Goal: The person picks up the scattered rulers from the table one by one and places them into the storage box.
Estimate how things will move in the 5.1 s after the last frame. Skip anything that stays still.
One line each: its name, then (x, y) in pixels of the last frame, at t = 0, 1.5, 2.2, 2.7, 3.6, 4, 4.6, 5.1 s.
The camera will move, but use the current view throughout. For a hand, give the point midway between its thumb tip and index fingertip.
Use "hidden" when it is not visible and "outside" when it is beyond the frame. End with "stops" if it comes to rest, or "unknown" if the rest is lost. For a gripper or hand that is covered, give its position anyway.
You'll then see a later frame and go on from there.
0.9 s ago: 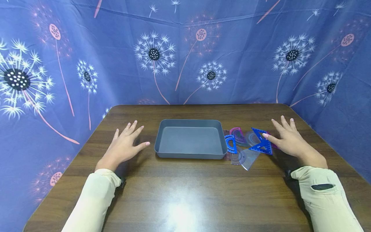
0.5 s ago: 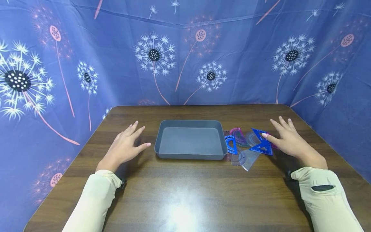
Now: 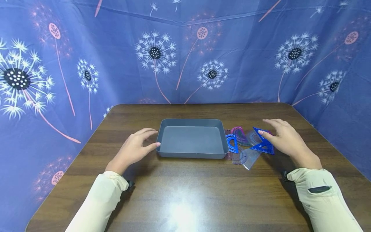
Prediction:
large clear protractor: (252, 158) (248, 159) (248, 160) (255, 160) (260, 164) (254, 159) (259, 165) (259, 165)
left hand: (161, 138) (163, 154) stops
right hand: (267, 126) (254, 159) (253, 161) (252, 160) (256, 163) (258, 160) (243, 150) (238, 153)

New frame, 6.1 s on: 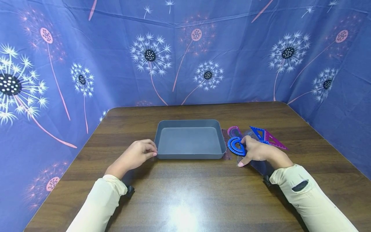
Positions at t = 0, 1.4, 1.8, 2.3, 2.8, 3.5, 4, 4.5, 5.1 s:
small clear protractor: (241, 159) (246, 151) (254, 149) (257, 139) (225, 134) (211, 149) (200, 151) stops
left hand: (159, 155) (159, 156) (158, 153) (157, 148) stops
right hand: (245, 155) (258, 147) (265, 144) (269, 135) (237, 131) (222, 145) (216, 155) (217, 153) (243, 131)

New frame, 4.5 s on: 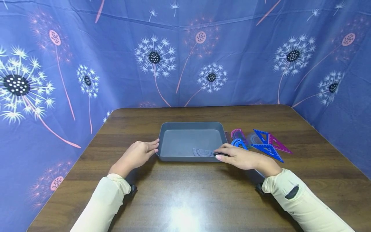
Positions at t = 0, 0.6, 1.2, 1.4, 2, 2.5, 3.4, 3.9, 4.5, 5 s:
blue triangle ruler: (270, 151) (270, 151) (270, 151) (267, 150) (266, 150) (263, 151) (266, 150) (269, 156) (272, 160) (274, 160)
right hand: (220, 155) (247, 133) (264, 138) (271, 146) (272, 151) (270, 152) (268, 148) (267, 149) (271, 154) (272, 151)

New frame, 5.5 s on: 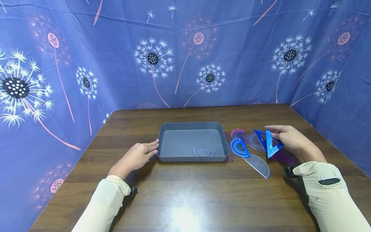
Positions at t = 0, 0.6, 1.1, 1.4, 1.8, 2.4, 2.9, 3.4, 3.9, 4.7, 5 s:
blue triangle ruler: (272, 146) (264, 138) (248, 133) (234, 138) (226, 140) (220, 150) (217, 151) (206, 152) stops
right hand: (273, 133) (272, 127) (261, 124) (246, 130) (240, 133) (232, 142) (227, 147) (222, 157) (223, 159) (249, 134) (264, 131)

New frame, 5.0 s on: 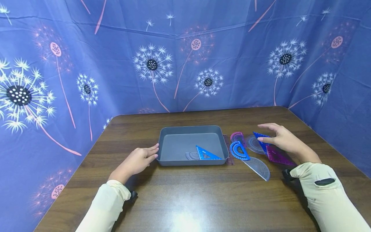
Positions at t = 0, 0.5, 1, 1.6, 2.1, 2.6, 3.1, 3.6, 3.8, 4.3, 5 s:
pink triangle ruler: (277, 156) (272, 153) (271, 153) (267, 151) (266, 150) (266, 150) (265, 150) (263, 150) (265, 151) (264, 140) (259, 130)
right hand: (262, 133) (274, 151) (274, 155) (270, 152) (267, 151) (268, 152) (269, 151) (269, 154) (269, 152) (269, 132) (274, 119)

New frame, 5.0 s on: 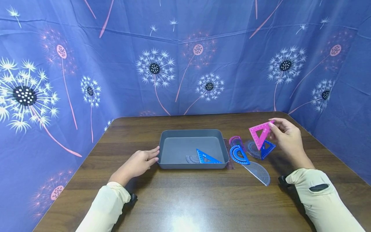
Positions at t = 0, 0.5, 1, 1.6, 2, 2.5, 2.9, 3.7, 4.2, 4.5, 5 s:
pink triangle ruler: (260, 134) (243, 132) (225, 138) (221, 148) (219, 152) (212, 157) (208, 159) stops
right hand: (274, 123) (261, 126) (243, 137) (237, 143) (233, 148) (226, 156) (222, 163) (222, 170) stops

